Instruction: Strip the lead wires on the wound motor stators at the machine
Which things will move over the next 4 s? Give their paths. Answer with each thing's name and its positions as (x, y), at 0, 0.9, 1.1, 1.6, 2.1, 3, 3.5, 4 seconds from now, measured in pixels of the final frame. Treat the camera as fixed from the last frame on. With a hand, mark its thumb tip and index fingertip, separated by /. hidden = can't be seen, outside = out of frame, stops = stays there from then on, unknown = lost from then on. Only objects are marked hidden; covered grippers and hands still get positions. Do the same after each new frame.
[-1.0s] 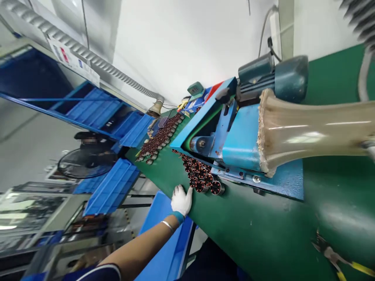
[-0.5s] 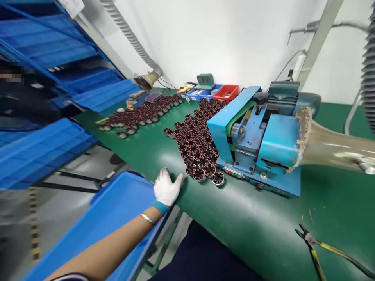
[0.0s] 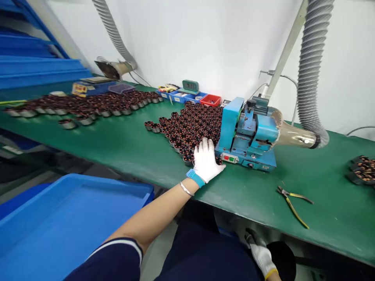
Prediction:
copper-wound motor stator: (214, 165) (214, 165) (214, 165) (224, 173) (229, 176) (260, 154) (261, 149) (257, 160)
left hand: (224, 165)/(211, 140) (230, 160)/(213, 135) (218, 170)/(213, 161) (225, 176)/(225, 172) (229, 178)/(224, 159) (271, 155)/(265, 149) (269, 150)/(264, 147) (265, 165)/(261, 152)
right hand: (249, 233)/(249, 232) (253, 211)/(251, 196) (240, 184)/(241, 176) (235, 187)/(236, 178) (232, 190)/(236, 170) (257, 157)/(264, 149) (258, 150)/(264, 147) (258, 170)/(263, 149)

